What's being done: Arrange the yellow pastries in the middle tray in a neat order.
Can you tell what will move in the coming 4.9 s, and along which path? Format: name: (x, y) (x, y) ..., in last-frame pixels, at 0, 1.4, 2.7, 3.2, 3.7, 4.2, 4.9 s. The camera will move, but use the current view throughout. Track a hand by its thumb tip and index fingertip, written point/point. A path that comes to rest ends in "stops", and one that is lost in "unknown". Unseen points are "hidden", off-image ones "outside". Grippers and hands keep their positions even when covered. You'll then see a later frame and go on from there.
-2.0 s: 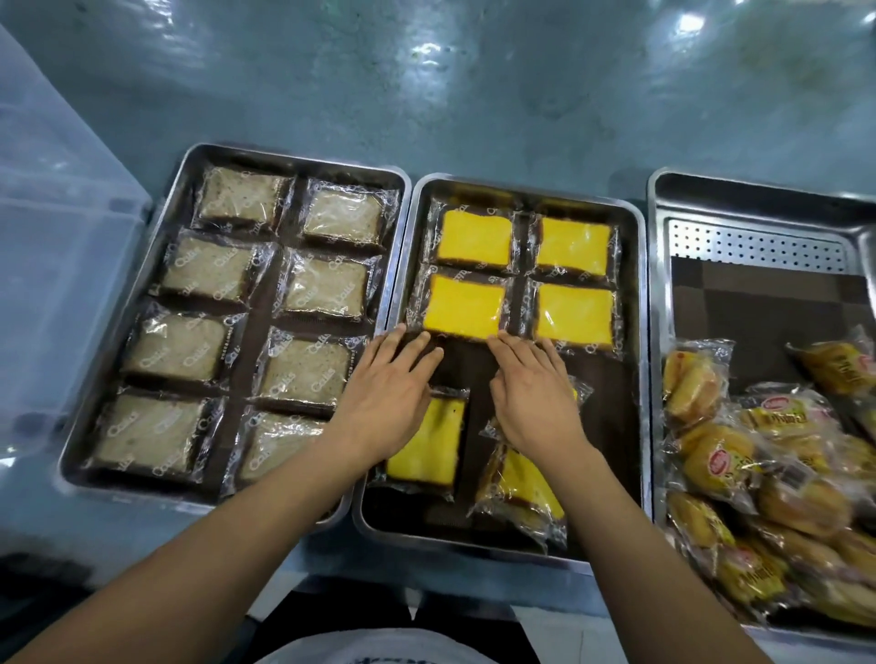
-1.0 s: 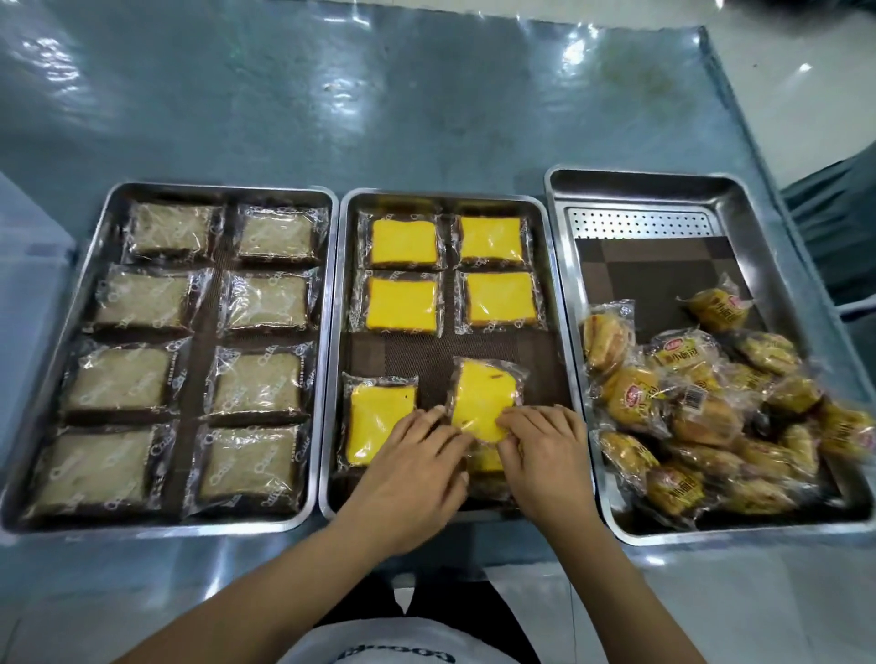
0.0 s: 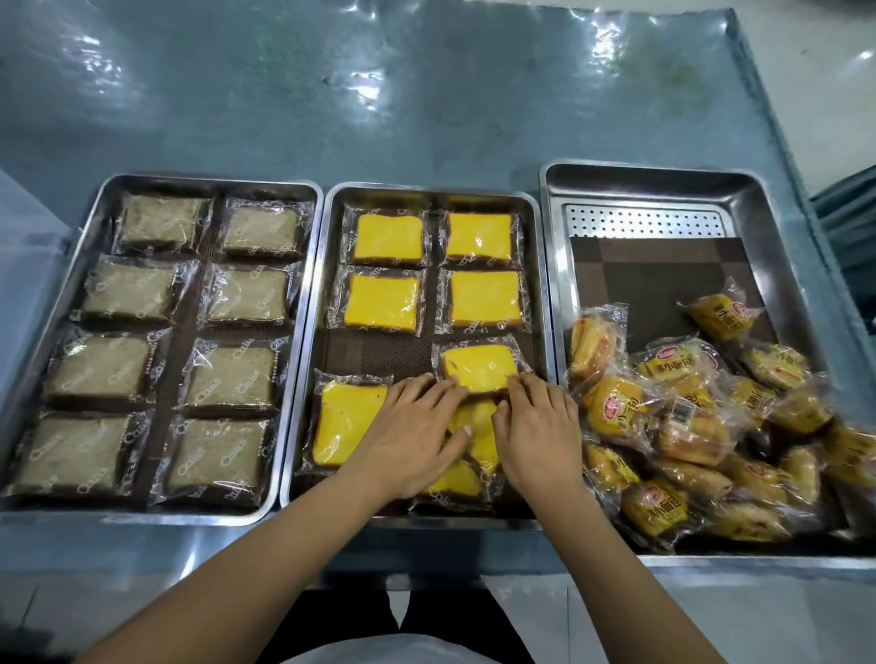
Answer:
wrapped yellow pastry: (349, 422) (351, 421) (374, 367) stops
wrapped yellow pastry: (476, 431) (459, 452) (492, 453) (476, 454) (479, 458) (483, 447) (490, 421)
wrapped yellow pastry: (454, 476) (454, 476) (454, 476) (443, 439) (428, 445) (431, 448) (453, 471)
left hand: (469, 423)/(466, 384) (385, 486)/(384, 459) (374, 412)/(364, 374) (427, 516)/(441, 488) (425, 536)/(425, 494) (428, 511)/(429, 473) (422, 473)/(434, 444)
right hand: (508, 404)/(517, 384) (441, 421)/(427, 397) (420, 423)/(416, 390) (476, 484)/(485, 447) (491, 491)/(482, 451) (501, 480)/(498, 443) (504, 453)/(499, 423)

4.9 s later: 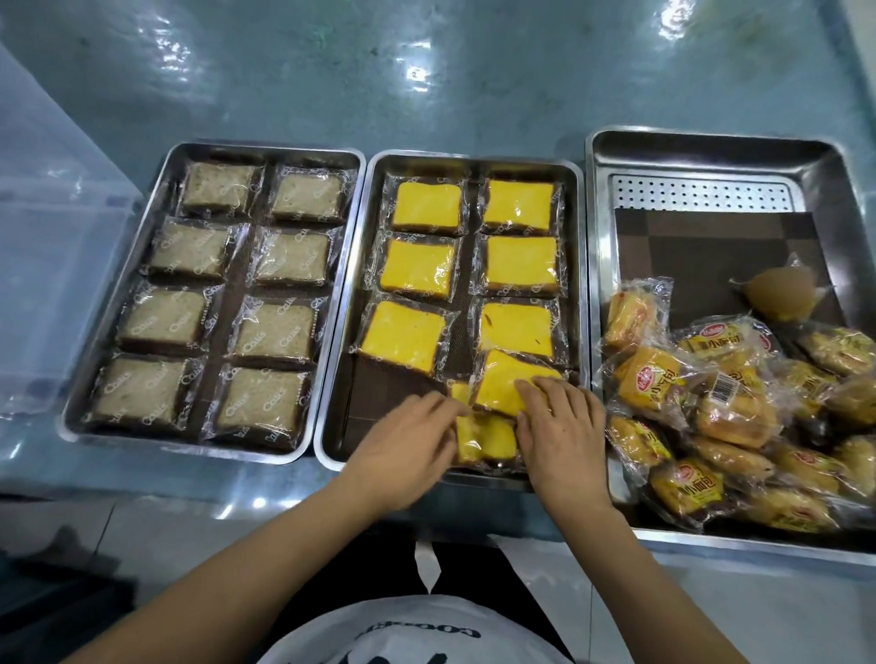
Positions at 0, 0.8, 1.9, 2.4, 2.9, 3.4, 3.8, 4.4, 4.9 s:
wrapped yellow pastry: (516, 385) (505, 372) (505, 372) (505, 372) (505, 372) (505, 372) (503, 360) (509, 409) (514, 418)
wrapped yellow pastry: (476, 431) (471, 434) (455, 428) (456, 431) (422, 415) (397, 413) (385, 408) stops
left hand: (445, 429)/(459, 404) (445, 426)/(460, 386) (420, 444)/(418, 430) (406, 391)/(413, 357) (406, 461)/(421, 430) (390, 462)/(390, 432) (387, 452)/(382, 427) (417, 447)/(419, 409) (415, 449)/(420, 408)
right hand: (529, 419)/(526, 389) (476, 466)/(474, 445) (484, 452)/(480, 442) (484, 458)/(472, 436) (438, 456)/(434, 434) (428, 457)/(418, 426) (490, 411)/(488, 371) (493, 448)/(496, 409) (488, 455)/(496, 414)

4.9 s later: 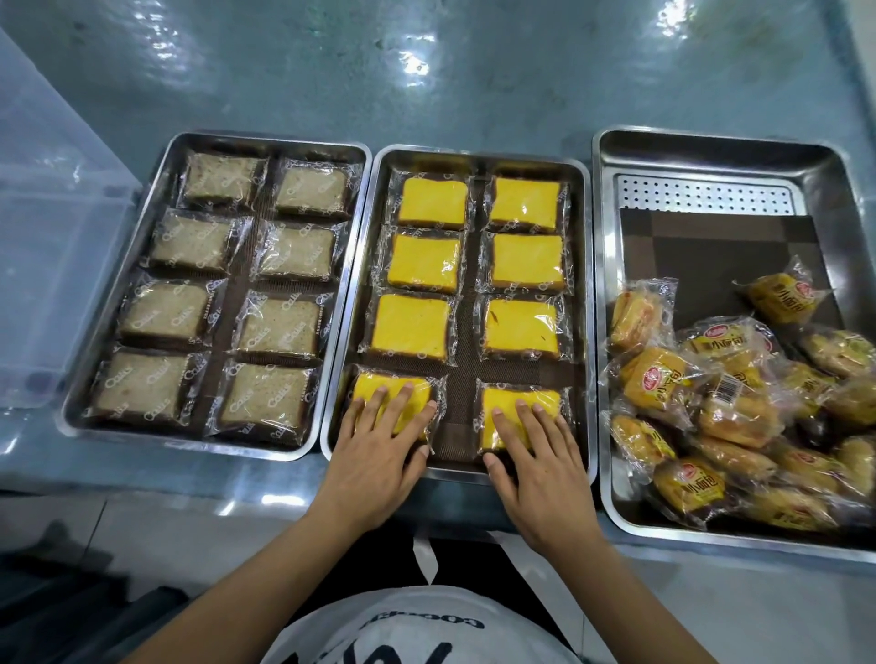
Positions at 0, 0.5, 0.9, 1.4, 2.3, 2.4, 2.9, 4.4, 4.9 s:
left hand: (421, 447)/(426, 405) (439, 374)/(443, 332) (434, 354)/(437, 314) (442, 321)/(444, 288) (452, 250)/(453, 220) (456, 245)/(457, 212) (448, 244)/(448, 213) (440, 293)/(441, 268) (438, 303)/(439, 270)
right hand: (494, 453)/(502, 412) (490, 372)/(504, 333) (498, 364)/(511, 325) (497, 319)/(513, 287) (497, 236)/(514, 203) (494, 232)/(510, 200) (501, 239)/(515, 209) (504, 292)/(514, 267) (509, 308)/(517, 280)

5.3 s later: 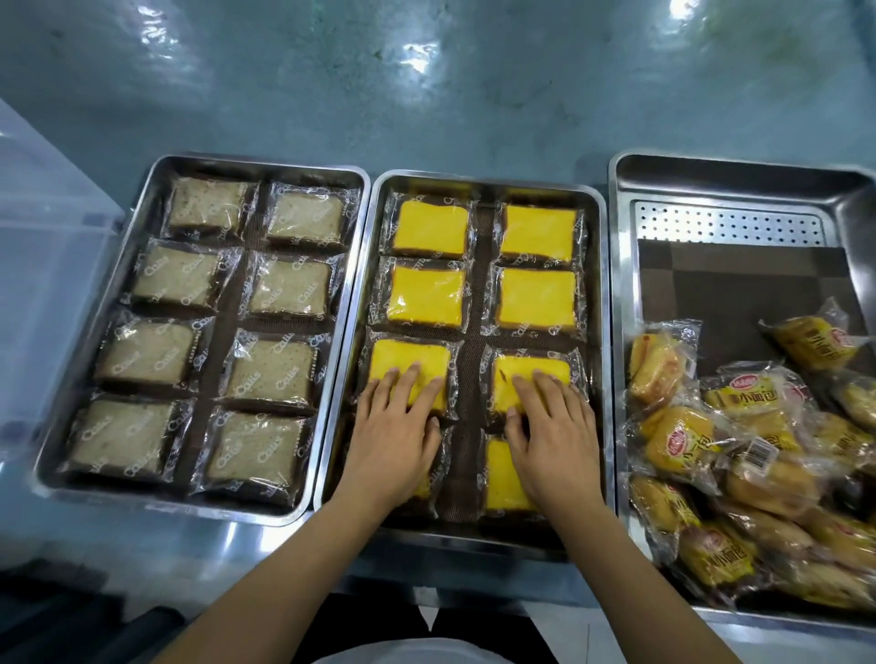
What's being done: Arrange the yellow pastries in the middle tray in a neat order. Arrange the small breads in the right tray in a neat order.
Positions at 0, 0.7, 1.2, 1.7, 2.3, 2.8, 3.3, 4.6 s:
small bread in printed wrapper: (813, 341) (813, 341) (813, 341) (813, 341) (813, 341) (813, 341) (835, 342) (806, 327)
left hand: (431, 416)/(433, 378) (415, 456)/(425, 407) (424, 428)/(430, 382) (449, 336)/(449, 296) (459, 336)/(458, 297) (608, 364)/(613, 317) (814, 378)/(808, 333) (829, 360)/(817, 331)
right hand: (519, 411)/(524, 381) (516, 485)/(516, 436) (516, 421)/(524, 375) (515, 340)/(531, 297) (524, 337)/(543, 294) (650, 344)/(666, 302) (832, 365)/(835, 323) (832, 369)/(838, 336)

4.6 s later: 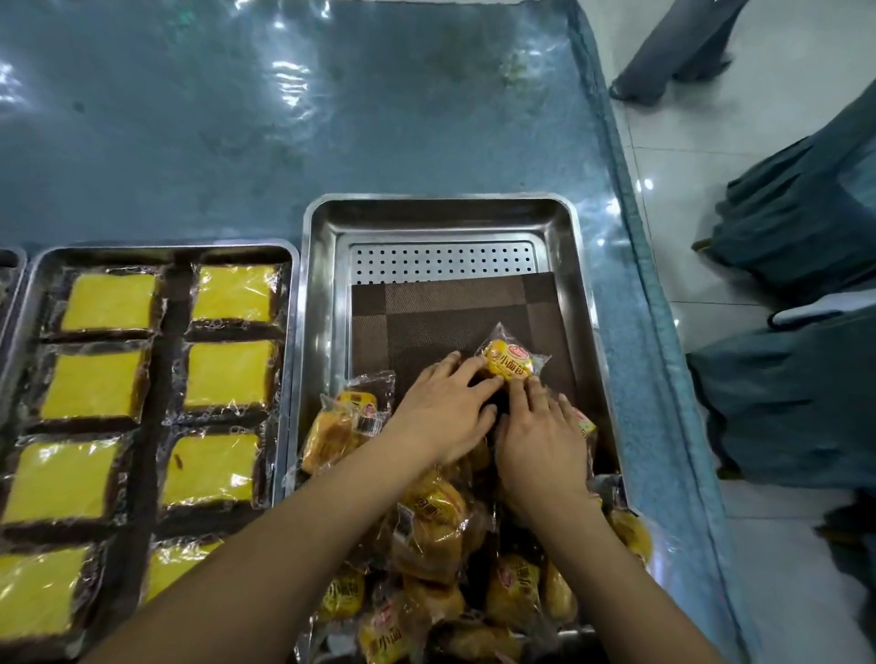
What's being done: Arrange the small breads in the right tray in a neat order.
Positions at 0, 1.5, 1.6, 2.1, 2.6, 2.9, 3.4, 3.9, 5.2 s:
small bread in printed wrapper: (508, 360) (363, 242) stops
small bread in printed wrapper: (330, 438) (330, 438) (330, 438) (335, 426) (349, 404) (378, 380) (394, 377) (408, 366) (447, 241)
left hand: (495, 402)/(501, 368) (357, 311)/(356, 272) (343, 334)/(344, 295) (310, 490)/(320, 464) (336, 441)/(340, 399) (371, 406)/(371, 371) (398, 409)/(392, 349) (388, 389)/(401, 341) (444, 291)/(437, 253)
right hand: (507, 408)/(522, 370) (397, 307)/(383, 259) (397, 328)/(380, 281) (377, 420)/(352, 401) (384, 426)/(364, 395) (408, 409)/(396, 373) (420, 361)/(414, 347) (427, 367)/(427, 362) (462, 289)/(463, 249)

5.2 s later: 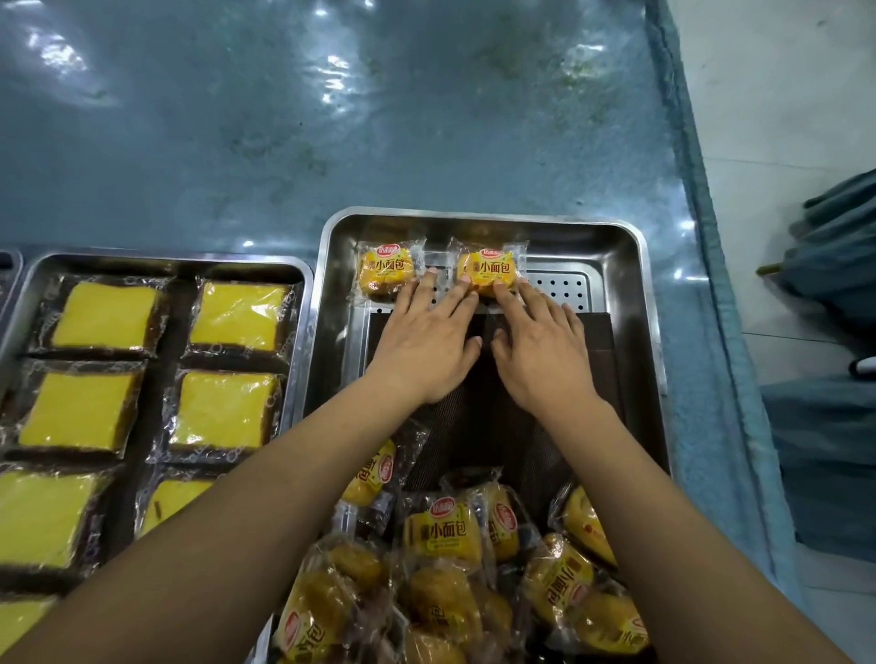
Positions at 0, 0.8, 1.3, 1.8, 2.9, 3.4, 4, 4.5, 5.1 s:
small bread in printed wrapper: (370, 471) (373, 440) (396, 387) (503, 378) (581, 277) (582, 287) stops
small bread in printed wrapper: (442, 530) (442, 530) (442, 530) (442, 530) (442, 530) (442, 530) (448, 518) (493, 447) (490, 422)
left hand: (479, 332)/(474, 284) (367, 490)/(382, 441) (376, 429)/(381, 382) (505, 438)/(506, 376) (562, 337)/(578, 282) (479, 447)/(491, 396) (439, 581)/(434, 542) (477, 512)/(472, 447) (480, 489)/(490, 425)
right hand: (501, 329)/(505, 281) (413, 471)/(398, 451) (415, 434)/(410, 393) (525, 425)/(523, 383) (592, 332)/(602, 275) (537, 429)/(527, 378) (484, 572)/(462, 534) (516, 490)/(507, 448) (539, 487)/(530, 452)

